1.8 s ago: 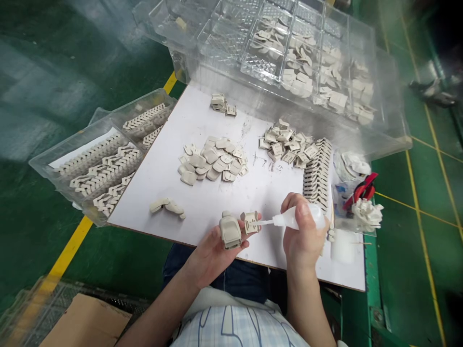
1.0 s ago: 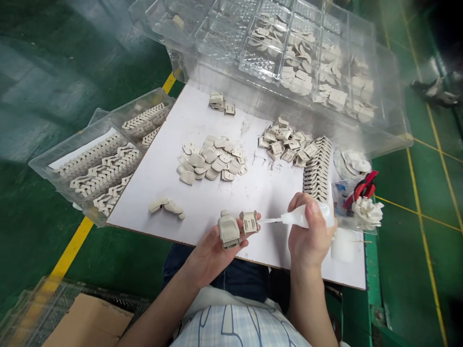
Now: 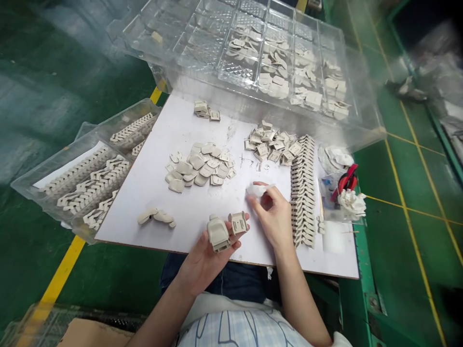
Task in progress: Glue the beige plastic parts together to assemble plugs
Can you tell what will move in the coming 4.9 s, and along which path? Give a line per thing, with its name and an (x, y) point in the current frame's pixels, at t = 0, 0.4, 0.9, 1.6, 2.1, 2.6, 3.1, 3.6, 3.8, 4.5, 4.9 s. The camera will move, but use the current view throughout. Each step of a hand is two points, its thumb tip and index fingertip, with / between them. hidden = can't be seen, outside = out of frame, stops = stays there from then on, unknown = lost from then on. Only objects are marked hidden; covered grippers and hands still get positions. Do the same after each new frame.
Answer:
beige rounded plastic body with knob: (218, 232) (234, 234) (238, 232) (236, 232) (237, 232) (232, 231) (234, 273) (233, 299) (221, 240) (226, 232) (226, 227)
beige slotted plastic base: (238, 224) (253, 226) (255, 225) (252, 225) (253, 224) (250, 223) (255, 249) (258, 271) (266, 246) (243, 238) (242, 232)
thin metal rod: hidden hidden (399, 234) (265, 239) (345, 237) hidden hidden hidden hidden hidden hidden
left hand: (205, 225)/(227, 225) (226, 222)/(236, 220) (229, 220)/(245, 221) (227, 219)/(240, 220) (226, 221)/(241, 219) (225, 219)/(239, 217) (229, 264)/(251, 270) (225, 307)/(245, 299) (213, 243)/(229, 231) (224, 234)/(229, 223) (237, 233)/(230, 218)
right hand: (250, 197)/(253, 189) (375, 208)/(380, 212) (372, 214)/(356, 222) (297, 225)/(289, 238) (375, 228)/(358, 243) (430, 229)/(421, 238) (260, 233)/(252, 248) (268, 253)/(246, 257) (275, 247)/(251, 230) (242, 248)/(245, 232) (239, 243)/(241, 228)

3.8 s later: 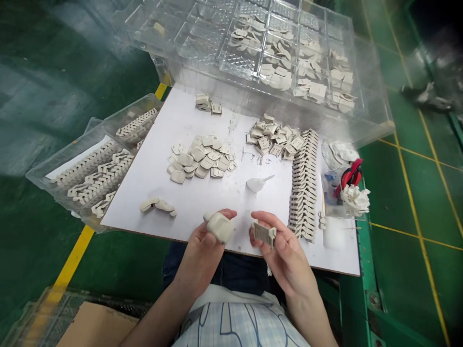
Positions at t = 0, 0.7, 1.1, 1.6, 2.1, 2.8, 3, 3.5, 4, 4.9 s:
beige rounded plastic body with knob: (219, 227) (225, 221) (226, 216) (246, 208) (243, 219) (248, 221) (248, 220) (239, 226) (172, 244) (147, 210)
beige slotted plastic base: (263, 234) (242, 227) (241, 222) (242, 225) (240, 238) (246, 245) (244, 244) (236, 248) (151, 241) (129, 217)
left hand: (212, 228)/(228, 219) (223, 222)/(228, 213) (236, 222)/(230, 209) (245, 233)/(246, 214) (232, 234)/(245, 234) (236, 235)/(244, 243) (234, 233)/(242, 244) (230, 241)/(240, 245) (159, 238)/(163, 229) (146, 212)/(135, 195)
right hand: (272, 235)/(250, 220) (240, 237)/(244, 221) (237, 232)/(240, 217) (244, 227)/(244, 212) (240, 237)/(242, 224) (248, 240)/(243, 229) (248, 240)/(243, 229) (240, 245)/(237, 234) (220, 250)/(218, 219) (317, 235)/(311, 234)

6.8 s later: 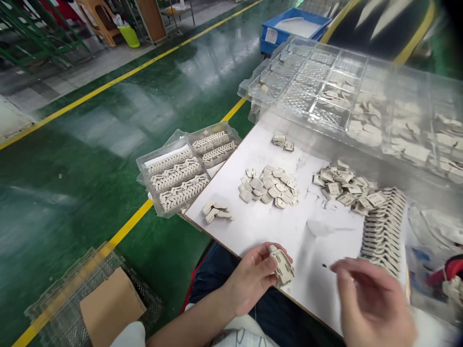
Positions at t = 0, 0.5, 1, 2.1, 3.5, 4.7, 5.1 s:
white glue bottle: (318, 228) (318, 228) (370, 258) (353, 269) (354, 281) (331, 221) (330, 220)
beige rounded plastic body with knob: (282, 266) (282, 266) (292, 254) (295, 256) (296, 256) (294, 257) (288, 269)
left hand: (279, 259)/(285, 260) (281, 270)/(285, 256) (290, 249)/(298, 246) (293, 247)/(303, 253) (295, 249)/(304, 252) (290, 249)/(301, 251) (282, 266)/(298, 264)
right hand: (336, 268)/(345, 261) (320, 236)/(332, 244) (400, 251)/(364, 258) (356, 249)/(344, 273) (357, 260)/(349, 288) (327, 220)/(324, 219) (307, 217)/(307, 216)

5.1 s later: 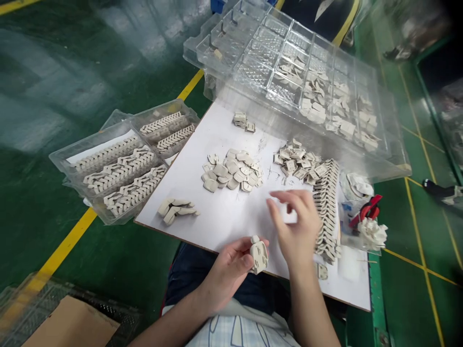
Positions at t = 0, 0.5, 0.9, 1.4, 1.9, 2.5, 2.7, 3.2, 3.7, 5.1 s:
thin metal rod: hidden hidden hidden hidden (394, 256) (306, 241) (305, 243) (394, 255) (423, 263) hidden
beige rounded plastic body with knob: (258, 254) (234, 246) (262, 279) (271, 255) (269, 252) (267, 248) (267, 248) (266, 248) (265, 249) (264, 242)
flat beige plastic cover: hidden (260, 199) (276, 260) (286, 243) (286, 243) (284, 241) (284, 240) (284, 239) (283, 240) (283, 251)
left hand: (252, 256)/(266, 245) (224, 249)/(242, 236) (253, 277)/(271, 277) (268, 246)/(280, 251) (265, 242)/(280, 247) (261, 239)/(278, 245) (260, 239)/(278, 245) (259, 238)/(276, 244) (257, 239)/(273, 242) (270, 245)/(265, 229)
right hand: (271, 200)/(271, 198) (266, 194)/(261, 195) (276, 248)/(268, 253) (397, 239)/(393, 245) (424, 251)/(401, 261) (347, 231)/(330, 244) (345, 232)/(329, 245) (454, 272)/(425, 277) outside/(452, 283) (282, 259)/(288, 250)

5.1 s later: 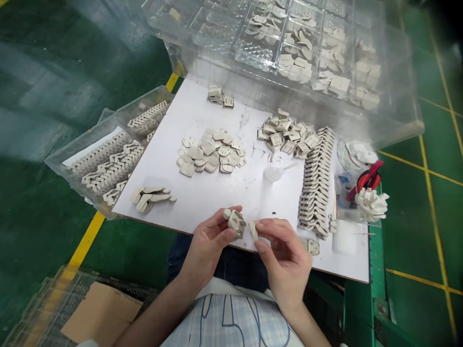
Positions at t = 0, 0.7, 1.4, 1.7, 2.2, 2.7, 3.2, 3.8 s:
beige rounded plastic body with knob: (235, 223) (236, 224) (245, 230) stops
flat beige plastic cover: (254, 230) (240, 227) (245, 231) stops
left hand: (237, 226)/(241, 210) (240, 231)/(241, 214) (242, 232)/(244, 237) (241, 233)/(242, 242) (242, 234)/(244, 244) (241, 234)/(245, 241) (243, 234)/(244, 244) (244, 231)/(244, 237)
right hand: (254, 239)/(258, 229) (244, 238)/(245, 228) (246, 234)/(249, 237) (246, 234)/(248, 234) (247, 235)/(250, 238) (246, 235)/(247, 234) (248, 236)/(249, 240) (250, 235)/(248, 235)

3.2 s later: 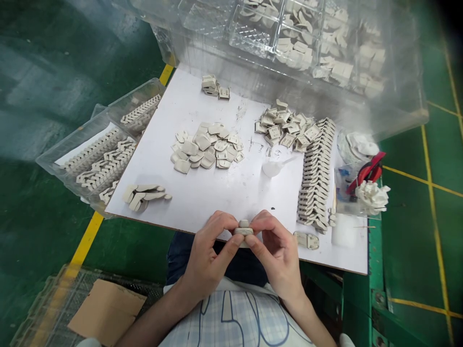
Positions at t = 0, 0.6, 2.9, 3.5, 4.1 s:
crumpled white tissue wad: (373, 198) (373, 198) (353, 226) (255, 221) (265, 222)
left hand: (241, 232)/(242, 242) (242, 229)/(242, 234) stops
right hand: (246, 233)/(247, 237) (248, 233)/(247, 232) (325, 226)/(338, 227) (267, 230)/(250, 225) (273, 229)/(258, 227)

